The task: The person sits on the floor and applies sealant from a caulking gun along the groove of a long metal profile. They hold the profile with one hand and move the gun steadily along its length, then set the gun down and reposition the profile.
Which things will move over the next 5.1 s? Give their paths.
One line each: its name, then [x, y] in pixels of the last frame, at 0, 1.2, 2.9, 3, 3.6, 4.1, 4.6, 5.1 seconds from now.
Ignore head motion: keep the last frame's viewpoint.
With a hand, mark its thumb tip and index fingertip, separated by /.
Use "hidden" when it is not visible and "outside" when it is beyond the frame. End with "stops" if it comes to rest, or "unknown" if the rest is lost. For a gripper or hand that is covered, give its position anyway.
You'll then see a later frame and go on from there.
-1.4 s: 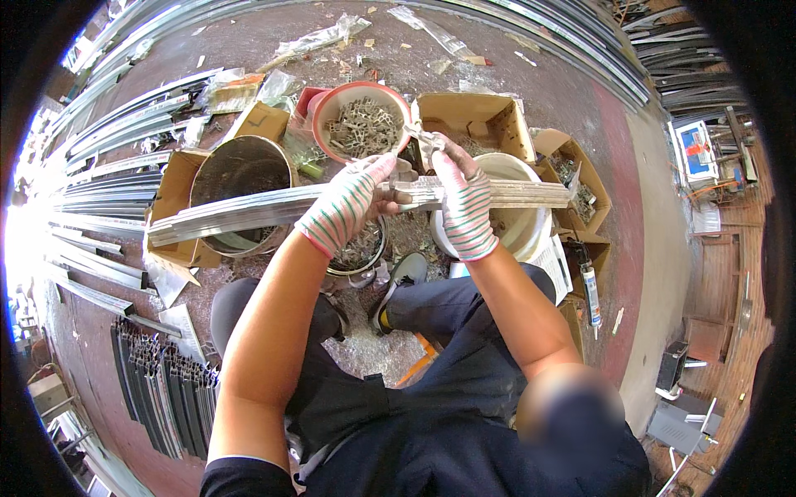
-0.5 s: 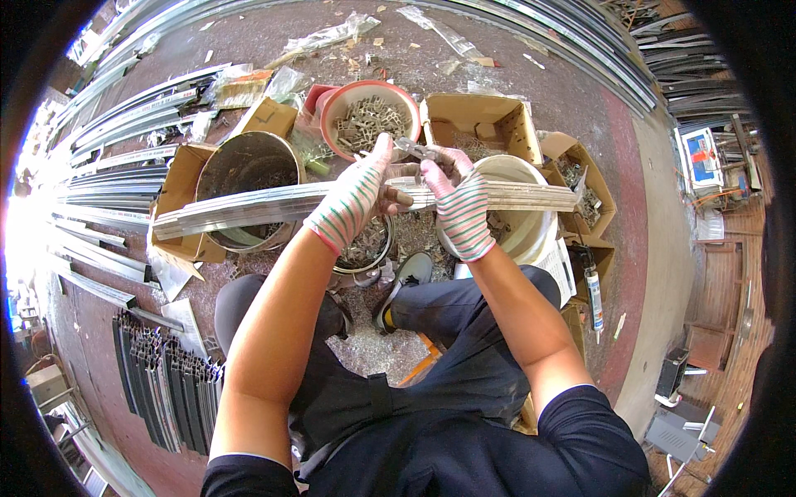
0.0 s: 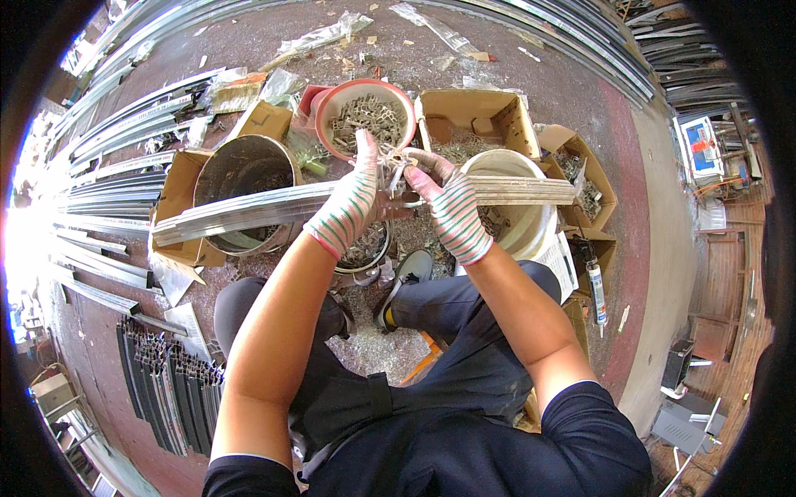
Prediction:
bundle of long silver metal profiles: [371, 194] [383, 193] [313, 197] [312, 196] [309, 204] [309, 204] [309, 204] [293, 212]
scrap of plastic wrap: [396, 166] [489, 169] hidden hidden hidden hidden hidden hidden
left hand: [360, 130]/[409, 157] [352, 122]/[374, 146] [386, 136]/[378, 132] [386, 136]/[377, 132] [202, 127]/[184, 126] [144, 160]/[135, 159] [162, 148]/[164, 140] [168, 193]/[179, 179]
right hand: [407, 169]/[403, 154] [481, 165]/[489, 157] [493, 186]/[482, 159] [495, 186]/[484, 161] [500, 134]/[501, 113] [481, 128]/[482, 102] [466, 153]/[469, 139] [436, 178]/[437, 163]

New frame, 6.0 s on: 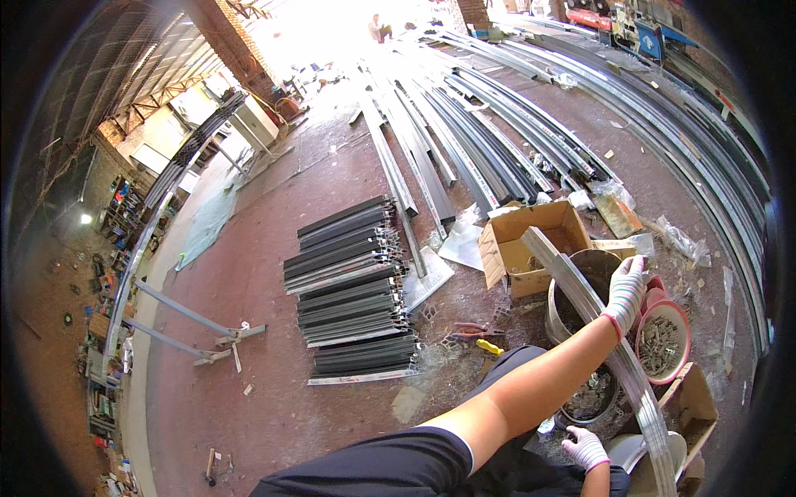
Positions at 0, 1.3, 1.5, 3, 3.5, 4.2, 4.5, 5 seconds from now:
bundle of long silver metal profiles: [613, 344] [633, 381] [632, 381] [629, 379] stops
left hand: [639, 255]/[647, 258] [632, 243]/[652, 258] [630, 240]/[650, 256] [623, 235]/[641, 252] stops
right hand: [563, 444]/[570, 427] [654, 449]/[664, 443] [653, 455]/[670, 448] [654, 452]/[673, 447] [630, 432]/[646, 418] [629, 435]/[645, 424] stops

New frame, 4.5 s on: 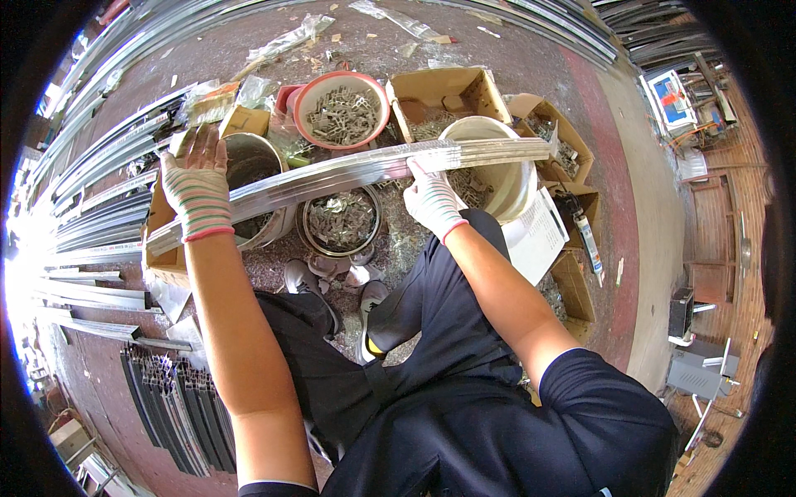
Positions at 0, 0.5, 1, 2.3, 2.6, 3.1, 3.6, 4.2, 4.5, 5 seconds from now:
bundle of long silver metal profiles: [348, 170] [349, 172] [350, 171] [354, 169] [355, 169] [356, 170] [361, 167] [387, 160] stops
left hand: [161, 155]/[194, 131] [160, 156]/[194, 131] [160, 156]/[192, 132] [159, 158]/[192, 133] [159, 158]/[193, 133] [159, 159]/[193, 134] [160, 156]/[188, 133] [200, 147]/[197, 136] [169, 179]/[169, 176] [136, 231]/[137, 231]
right hand: [413, 189]/[413, 164] [414, 187]/[418, 162] [417, 184]/[424, 156] [424, 180]/[443, 155] [423, 180]/[443, 155] [428, 177]/[450, 153] [438, 162]/[450, 143] [555, 307]/[555, 307] [527, 321]/[526, 318] [535, 311]/[535, 311]

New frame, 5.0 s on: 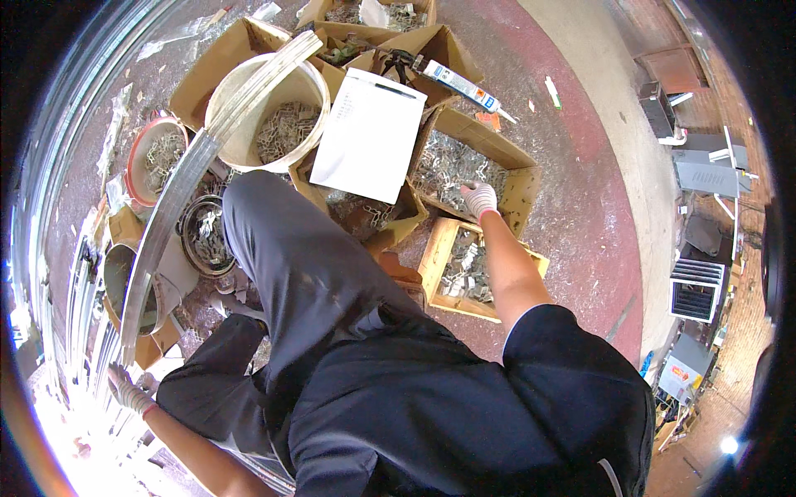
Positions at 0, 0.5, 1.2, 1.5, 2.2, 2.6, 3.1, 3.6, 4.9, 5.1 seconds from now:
small metal hardware piece: hidden hidden hidden hidden [443, 159] [317, 113] [223, 115] hidden hidden hidden
left hand: [106, 367]/[109, 365] [100, 332]/[102, 326] [102, 339]/[103, 333] [102, 337]/[103, 332] [105, 328]/[108, 321] [111, 327]/[113, 317] [111, 315]/[115, 307] [111, 312]/[117, 304] [113, 301]/[123, 297] [112, 302]/[119, 296]
right hand: [460, 188]/[464, 186] [472, 178]/[481, 169] [477, 169]/[480, 165] [460, 179]/[457, 169] [435, 171]/[435, 152] [327, 124]/[324, 109] [224, 111]/[230, 108] [241, 117]/[224, 114] [225, 145]/[213, 118] [225, 146]/[211, 121]

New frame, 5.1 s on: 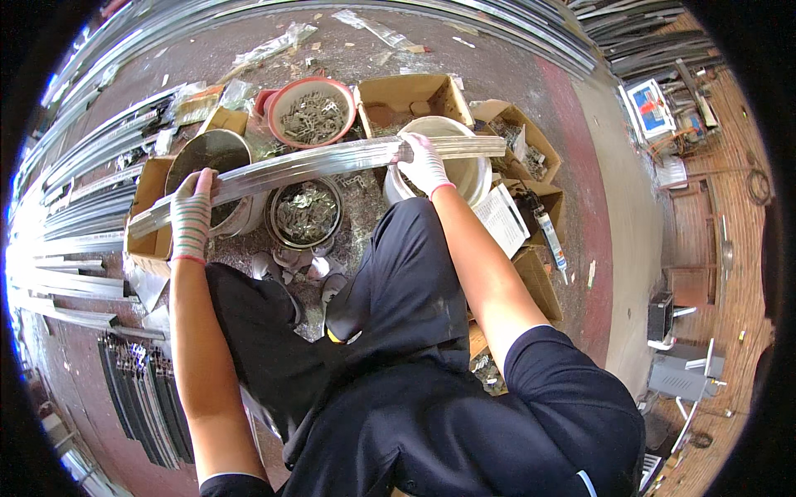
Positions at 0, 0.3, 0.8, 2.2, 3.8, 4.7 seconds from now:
bundle of long silver metal profiles: [317, 163] [320, 162] [322, 162] [324, 161] [348, 158] [336, 160]
left hand: [209, 169]/[217, 173] [204, 173]/[212, 175] [204, 173]/[212, 177] [205, 174]/[214, 178] [195, 176]/[201, 178] [159, 216]/[159, 195]
right hand: [398, 162]/[404, 136] [407, 163]/[404, 138] [407, 162]/[405, 139] [408, 162]/[414, 134] [430, 149]/[435, 134] [536, 236]/[557, 228]

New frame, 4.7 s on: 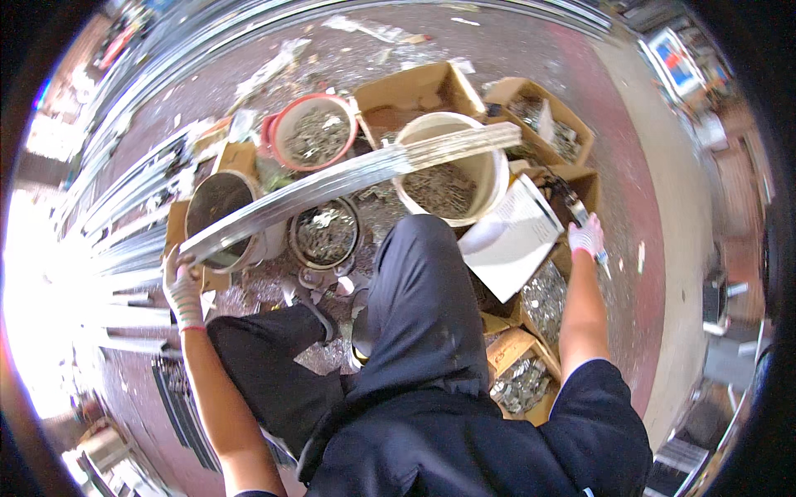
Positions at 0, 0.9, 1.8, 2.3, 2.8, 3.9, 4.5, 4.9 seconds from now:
bundle of long silver metal profiles: [338, 179] [284, 205] [230, 245] stops
caulking gun with sealant tube: [580, 216] [620, 196] [317, 84] [161, 278] [171, 315] [172, 318] [164, 341] [164, 348]
left hand: [180, 263]/[176, 245] [227, 232]/[229, 226] [262, 206]/[284, 188] [165, 232]/[202, 195] [157, 267]/[178, 243] [159, 262]/[174, 244] [140, 280]/[142, 261] [138, 284]/[137, 269]
right hand: [573, 225]/[595, 213] [615, 209]/[621, 203] [368, 61]/[383, 26] [179, 262]/[160, 215] [251, 275]/[248, 265] [278, 297]/[284, 280] [303, 316]/[317, 311] [314, 315]/[324, 323]

